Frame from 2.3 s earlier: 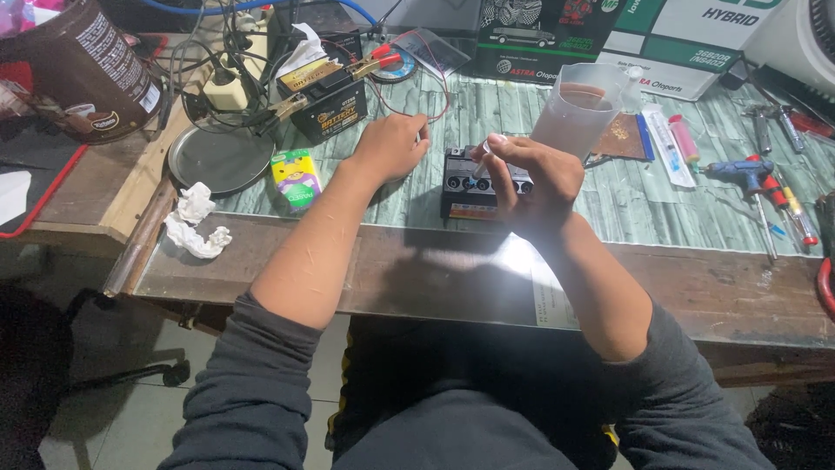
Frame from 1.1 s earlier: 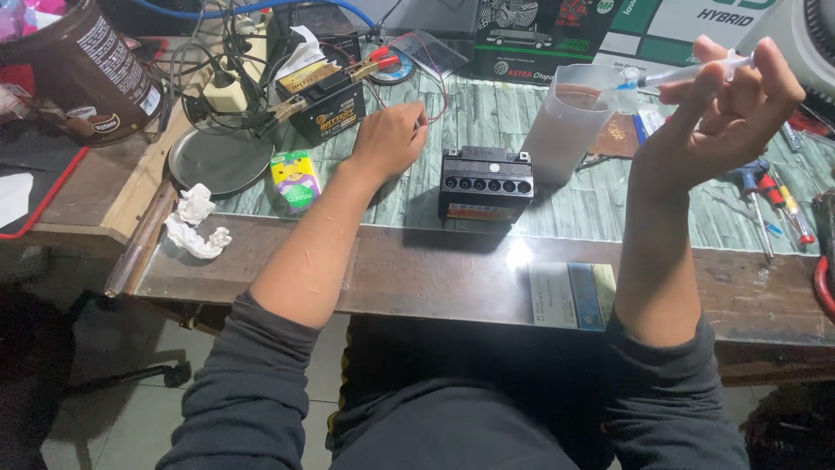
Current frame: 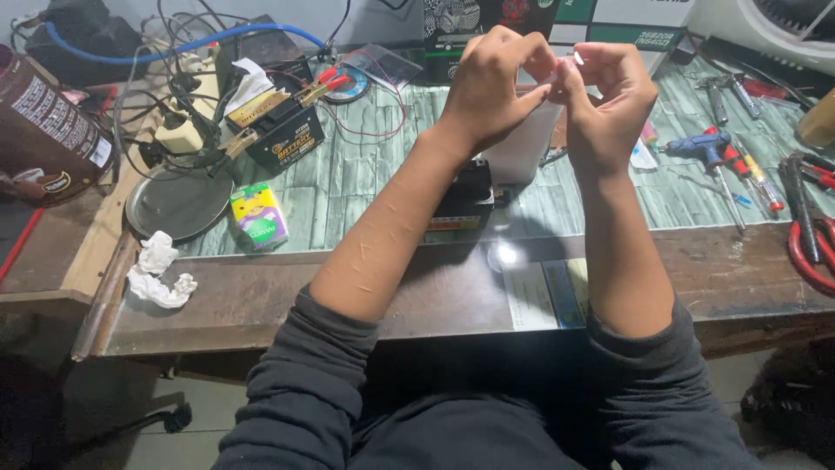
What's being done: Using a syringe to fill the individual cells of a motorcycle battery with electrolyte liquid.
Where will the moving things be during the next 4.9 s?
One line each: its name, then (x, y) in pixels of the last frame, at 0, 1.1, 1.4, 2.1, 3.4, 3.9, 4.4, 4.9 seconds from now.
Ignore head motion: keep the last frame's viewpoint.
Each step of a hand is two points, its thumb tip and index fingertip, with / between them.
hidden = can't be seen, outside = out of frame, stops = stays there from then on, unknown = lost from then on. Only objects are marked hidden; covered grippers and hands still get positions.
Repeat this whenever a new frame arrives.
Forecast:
clear plastic syringe with blue needle hub: (561, 76) (552, 80) (550, 83) (568, 80) (573, 94) stops
left hand: (562, 83)/(548, 74) (543, 94)/(544, 75) (547, 98)/(550, 66) (562, 105)/(579, 77) (558, 121)/(569, 87) (563, 120)/(576, 80) (566, 122)/(581, 77) (555, 119)/(579, 81)
right hand: (564, 57)/(576, 54) (551, 68)/(556, 65) (564, 58)/(559, 65) (587, 50)/(576, 58) (584, 57)/(588, 76) (585, 55)/(593, 76) stops

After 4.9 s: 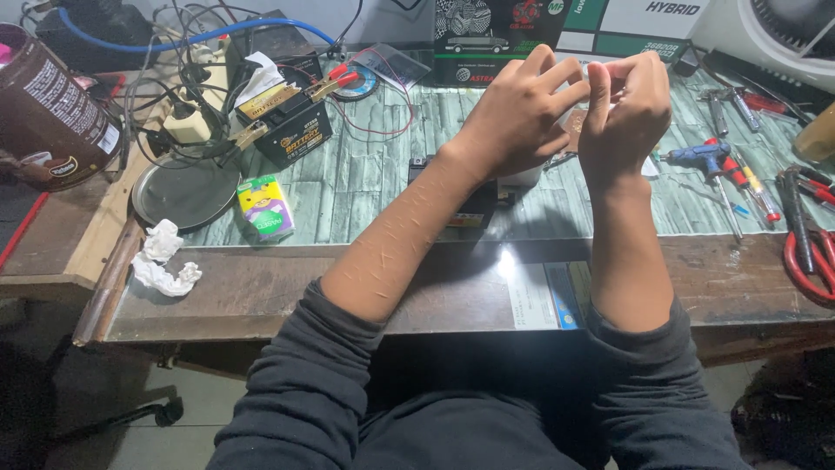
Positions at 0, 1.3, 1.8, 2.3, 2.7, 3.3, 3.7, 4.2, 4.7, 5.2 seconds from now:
clear plastic syringe with blue needle hub: (583, 99) (589, 103) (590, 100) (591, 98) (591, 97) (590, 100) (591, 99) (591, 100) (574, 99) (559, 52)
left hand: (562, 124)/(587, 88) (554, 111)/(582, 95) (550, 112)/(580, 96) (555, 119)/(582, 94) (553, 117)/(578, 95) (551, 115)/(573, 99) (550, 115)/(572, 101) (560, 124)/(575, 97) (541, 101)/(568, 68) (552, 73)/(548, 61)
right hand: (599, 63)/(605, 85) (610, 62)/(609, 81) (613, 61)/(612, 80) (613, 61)/(613, 79) (611, 62)/(611, 79) (610, 63)/(610, 80) (610, 63)/(612, 81) (614, 61)/(611, 80) (618, 98)/(616, 90) (629, 101)/(632, 75)

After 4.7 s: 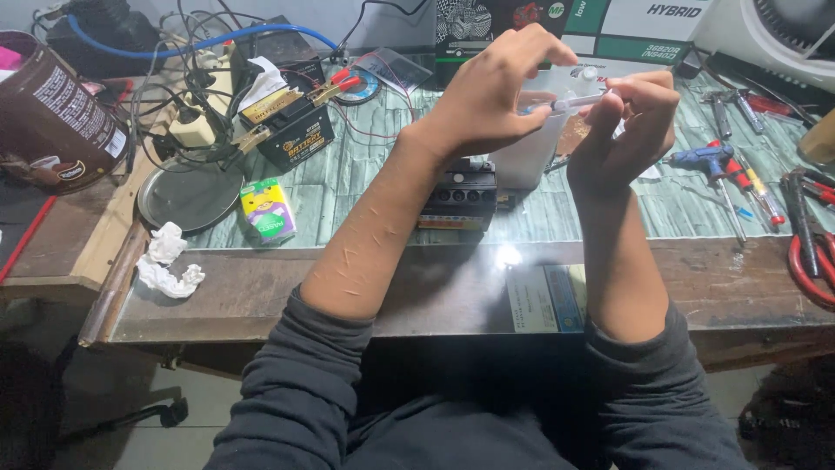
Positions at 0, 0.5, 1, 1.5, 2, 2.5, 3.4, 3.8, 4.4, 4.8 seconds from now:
clear plastic syringe with blue needle hub: (574, 103) (559, 57) (517, 24) (521, 40) (512, 27) (412, 16) (367, 91) (366, 100) (362, 99) (380, 110)
left hand: (542, 105)/(568, 73) (553, 78)/(548, 66) (524, 30)/(506, 28) (536, 51)/(514, 46) (518, 21)/outside outside (382, 96)/(341, 48) (381, 90)/(351, 56) (381, 87)/(345, 56) (402, 99)/(367, 60)
right hand: (618, 103)/(616, 94) (628, 105)/(632, 79) (613, 101)/(613, 81) (617, 100)/(615, 82) (614, 98)/(610, 79) (538, 130)/(541, 111) (489, 142)/(493, 130) stops

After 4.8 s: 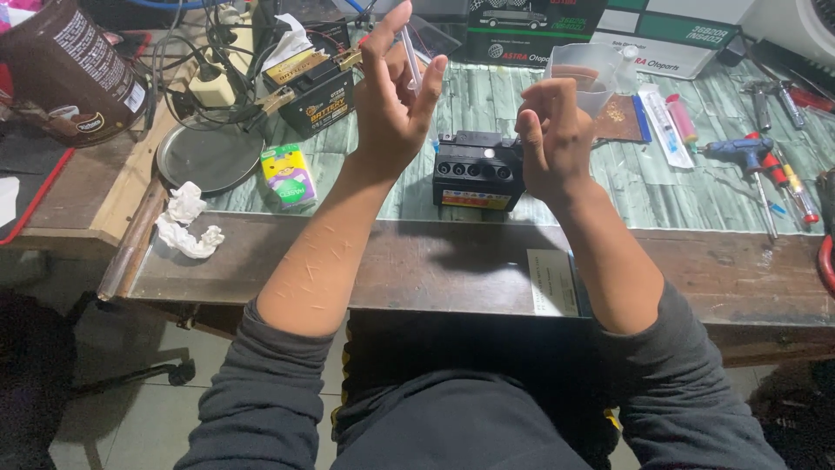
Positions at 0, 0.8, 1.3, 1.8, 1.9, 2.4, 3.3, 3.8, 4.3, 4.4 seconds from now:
clear plastic syringe with blue needle hub: (414, 73) (447, 115) (433, 102) (423, 102) (422, 101) (425, 104) stops
left hand: (437, 63)/(405, 17) (467, 101)/(503, 93) (430, 52)/(466, 110) (418, 48)/(431, 103) (419, 48)/(429, 103) (424, 54)/(433, 107) (429, 57)/(435, 108) (433, 61)/(436, 110) stops
right hand: (528, 111)/(528, 100) (525, 110)/(525, 100) (524, 109)/(521, 102) (524, 109)/(518, 103) (523, 109)/(517, 103) (522, 108)/(516, 104) stops

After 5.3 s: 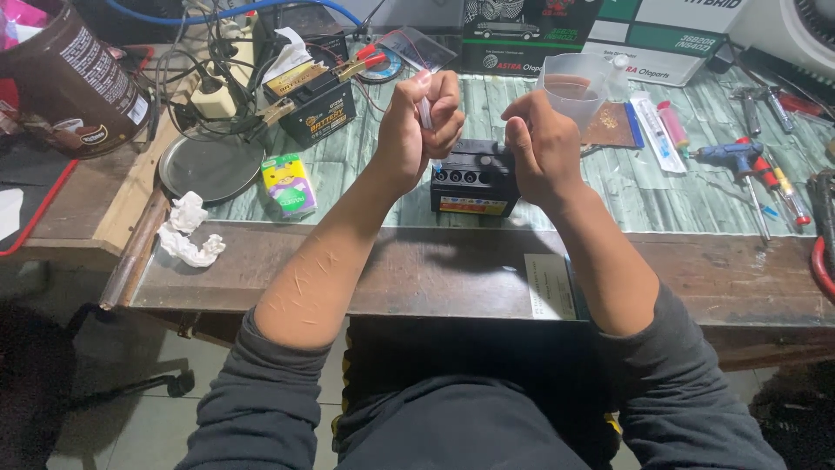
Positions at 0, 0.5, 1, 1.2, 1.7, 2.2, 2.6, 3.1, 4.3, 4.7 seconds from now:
left hand: (430, 76)/(436, 116) (433, 80)/(437, 119) (435, 80)/(434, 120) (434, 81)/(433, 120) (436, 83)/(432, 121) (439, 84)/(433, 122) (439, 86)/(435, 122) stops

